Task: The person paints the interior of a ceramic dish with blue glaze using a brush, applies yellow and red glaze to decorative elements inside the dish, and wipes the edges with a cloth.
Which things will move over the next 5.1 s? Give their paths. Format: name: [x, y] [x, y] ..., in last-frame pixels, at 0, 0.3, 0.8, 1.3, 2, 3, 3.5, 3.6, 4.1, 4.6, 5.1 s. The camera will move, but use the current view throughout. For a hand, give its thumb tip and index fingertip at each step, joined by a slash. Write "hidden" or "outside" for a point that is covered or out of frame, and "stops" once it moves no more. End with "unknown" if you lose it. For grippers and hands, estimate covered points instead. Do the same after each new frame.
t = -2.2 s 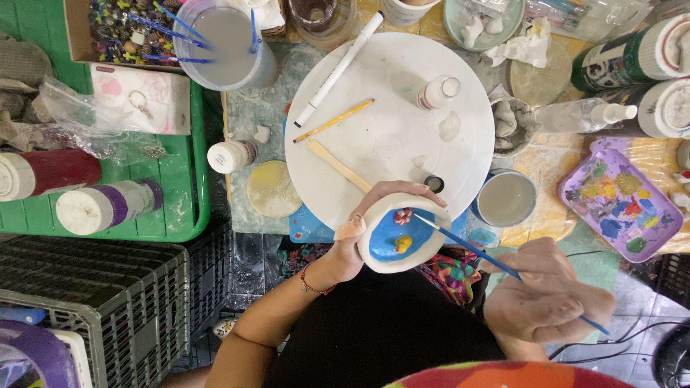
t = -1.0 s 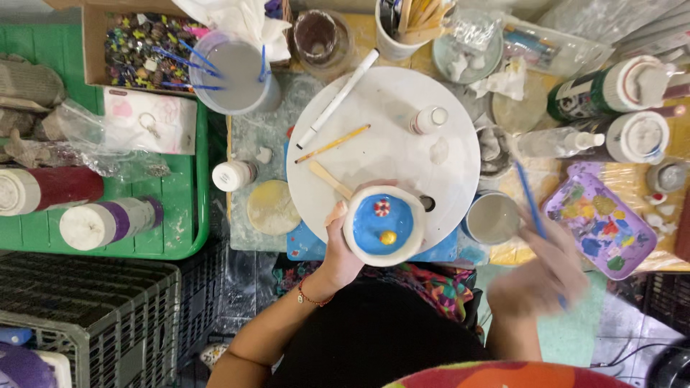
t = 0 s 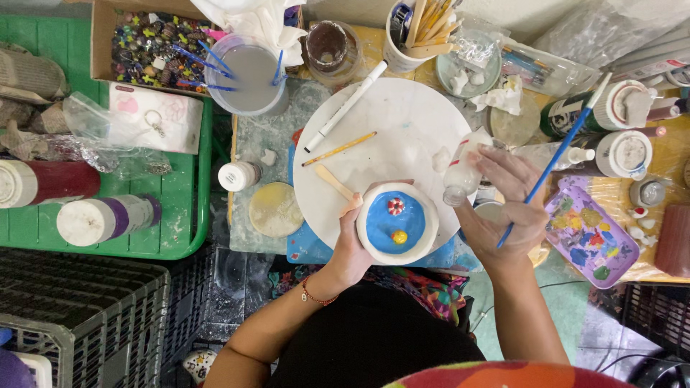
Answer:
white ceramic dish with blue interior: [397, 223] [404, 225] [406, 224] [406, 223] [402, 219] [386, 226] [395, 226] [395, 227] [402, 227] [398, 243] [398, 250]
thin blue paintbrush with white tip: [552, 164] [543, 173] [540, 180] [535, 186] [530, 170] [502, 258] [455, 284] [463, 281] [466, 285] [494, 273] [496, 279]
small clear bottle with red and white label: [466, 167] [468, 177] [469, 183] [468, 188] [459, 187] [437, 131] stops
left hand: [355, 194]/[401, 189] [362, 195]/[412, 190] [366, 193]/[417, 186] [365, 193]/[411, 189] [360, 191]/[406, 183] [336, 220]/[382, 185] [341, 224]/[388, 185] [340, 223]/[387, 185] [355, 212]/[402, 186] [370, 238]/[371, 211] [358, 203]/[420, 218]
right hand: [448, 185]/[486, 205] [450, 191]/[479, 196] [453, 195]/[483, 210] [453, 201]/[487, 221] [444, 195]/[497, 203] [535, 311]/[527, 281] [494, 321]/[484, 296] [500, 316]/[487, 292] [526, 318]/[499, 298] [569, 289]/[525, 286] [567, 288]/[525, 286]

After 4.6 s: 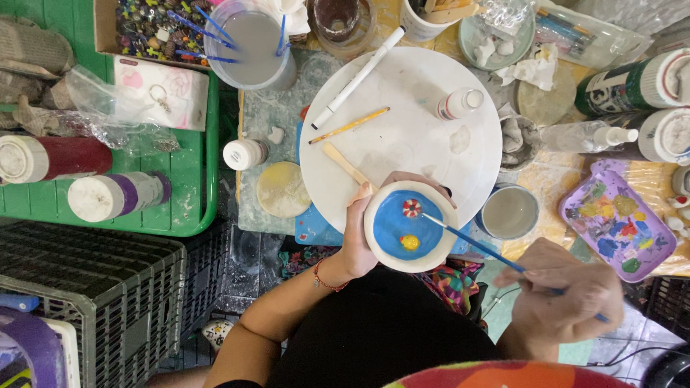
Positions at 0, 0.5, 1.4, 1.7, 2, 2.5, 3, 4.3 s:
thin blue paintbrush with white tip: [512, 265] [514, 271] [504, 285] [510, 285] [510, 280] [505, 284] [497, 290] [513, 277]
left hand: [380, 219]/[383, 191] [367, 183]/[434, 201] [376, 187]/[433, 206] [377, 187]/[434, 205] [377, 192]/[434, 204] [385, 205]/[430, 196] [384, 205]/[429, 191] [378, 199]/[436, 197]
right hand: [598, 289]/[547, 280] [597, 288]/[546, 281] [584, 316]/[532, 288] [580, 307]/[533, 283] [582, 311]/[532, 282] [581, 310]/[532, 286] [562, 324]/[525, 294] [595, 310]/[542, 275]

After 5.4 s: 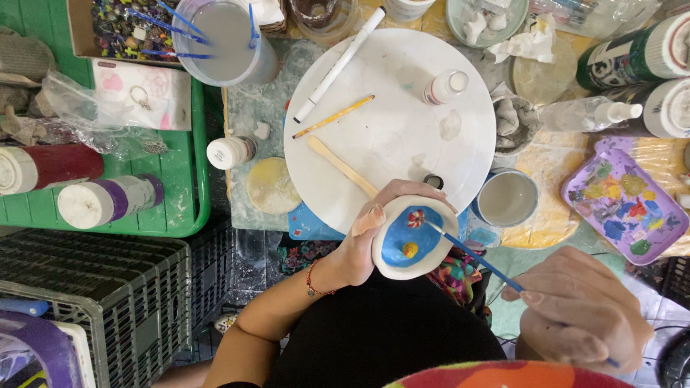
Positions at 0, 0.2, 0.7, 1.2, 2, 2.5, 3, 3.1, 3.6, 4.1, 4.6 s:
white ceramic dish with blue interior: [414, 237] [414, 235] [413, 233] [410, 233] [411, 234] [409, 231] [408, 230] [408, 230] [407, 224] [410, 222] [395, 216]
thin blue paintbrush with white tip: [517, 288] [513, 284] [518, 274] [547, 292] [520, 291] [519, 285] [522, 271] [512, 282] [505, 286] [511, 299] [490, 290]
left hand: [381, 207]/[433, 195] [383, 209]/[432, 194] [381, 204]/[434, 192] [371, 193]/[434, 194] [373, 195]/[433, 195] [374, 194]/[433, 193] [368, 183]/[434, 193] [371, 179]/[436, 193] [368, 178]/[442, 177] [368, 193]/[438, 171] [348, 194]/[414, 162]
right hand: [595, 330]/[550, 290] [575, 328]/[535, 289] [585, 305]/[528, 266] [620, 322]/[570, 288] [584, 341]/[542, 294] [593, 333]/[546, 294] [622, 315]/[541, 280] [613, 326]/[541, 288] [596, 320]/[541, 291] [589, 351]/[543, 304] [539, 339]/[522, 303]

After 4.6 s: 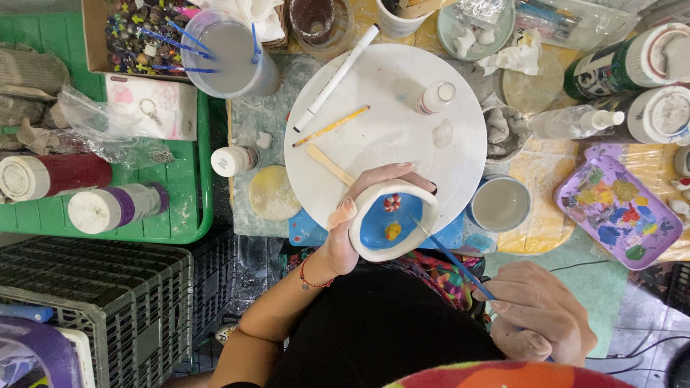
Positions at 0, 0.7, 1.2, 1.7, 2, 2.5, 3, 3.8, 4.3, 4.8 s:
white ceramic dish with blue interior: [392, 220] [363, 211] [331, 207] [310, 197] [311, 196] [297, 195] [301, 193] [292, 190] [271, 186] [280, 192]
thin blue paintbrush with white tip: [485, 292] [443, 275] [364, 73] [279, 35] hidden hidden hidden hidden hidden hidden
dark blue flat paintbrush with orange bristles: hidden hidden hidden hidden [281, 38] outside outside outside outside outside
left hand: [347, 198]/[410, 168] [328, 214]/[370, 164] [282, 184]/[338, 156] [263, 178]/[311, 148] [262, 179]/[310, 148] [248, 180]/[292, 146] [255, 176]/[298, 145] [246, 176]/[284, 141] [222, 177]/[258, 138] [234, 175]/[276, 140]
right hand: [533, 338]/[517, 305] [473, 306]/[472, 290] [378, 55]/[390, 74] [277, 34]/[291, 10] [276, 63]/[298, 19] outside outside outside outside outside

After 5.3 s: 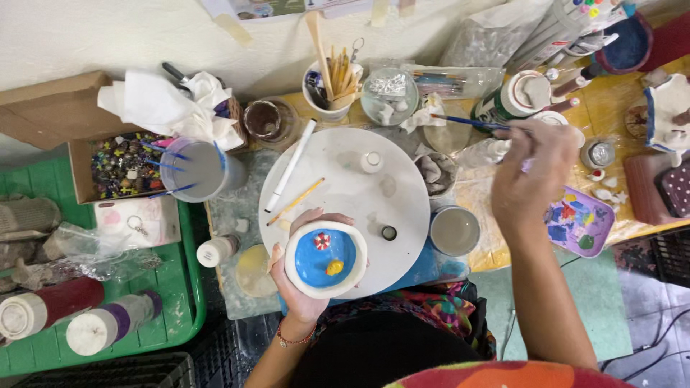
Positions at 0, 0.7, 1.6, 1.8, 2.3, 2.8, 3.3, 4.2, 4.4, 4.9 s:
white ceramic dish with blue interior: [326, 259] [335, 264] [335, 263] [336, 263] [336, 263] [336, 262] [337, 263] [351, 260] [369, 260] [358, 262]
dark blue flat paintbrush with orange bristles: [480, 124] [466, 128] [481, 130] [474, 125] [461, 124] [463, 123] [456, 126] [474, 128] [551, 216] [456, 291]
left hand: [276, 243]/[322, 213] [292, 248]/[333, 219] [292, 247]/[333, 220] [295, 246]/[331, 221] [294, 246]/[334, 219] [294, 246]/[333, 222] [295, 247]/[333, 223] [310, 241]/[349, 215] [321, 247]/[365, 213] [326, 295]/[313, 234]
right hand: [518, 127]/[517, 131] [468, 131]/[472, 125] [494, 134]/[493, 137] [485, 128]/[485, 126] [468, 128]/[470, 121] [470, 126]/[472, 123] [465, 126]/[465, 126] [498, 142]/[498, 140] [596, 232]/[586, 221] [483, 318]/[489, 332]

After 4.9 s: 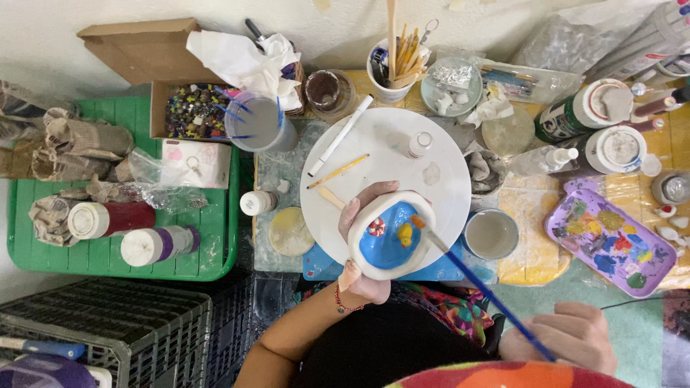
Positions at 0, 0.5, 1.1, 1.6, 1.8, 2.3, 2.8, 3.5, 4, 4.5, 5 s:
dark blue flat paintbrush with orange bristles: [485, 291] [438, 288] [442, 301] [452, 312] [455, 271] [431, 297] [452, 307] [449, 280] [457, 305] [479, 260] [488, 289]
left hand: [354, 259]/[352, 198] [356, 261]/[361, 198] [356, 264]/[357, 200] [360, 268]/[357, 213] [359, 272]/[355, 213] [349, 253]/[349, 195] [344, 254]/[348, 192] [354, 265]/[346, 208] [348, 252]/[357, 197] [337, 237]/[360, 175] [333, 227]/[368, 174]
right hand: [510, 324]/[513, 338] [476, 326]/[485, 333] [486, 349]/[498, 342] [496, 361]/[519, 353] [506, 314]/[516, 331] [480, 354]/[490, 351] [476, 332]/[505, 343] [480, 306]/[492, 324] [501, 337]/[512, 330] [577, 311]/[560, 302] [539, 316]/[553, 324]

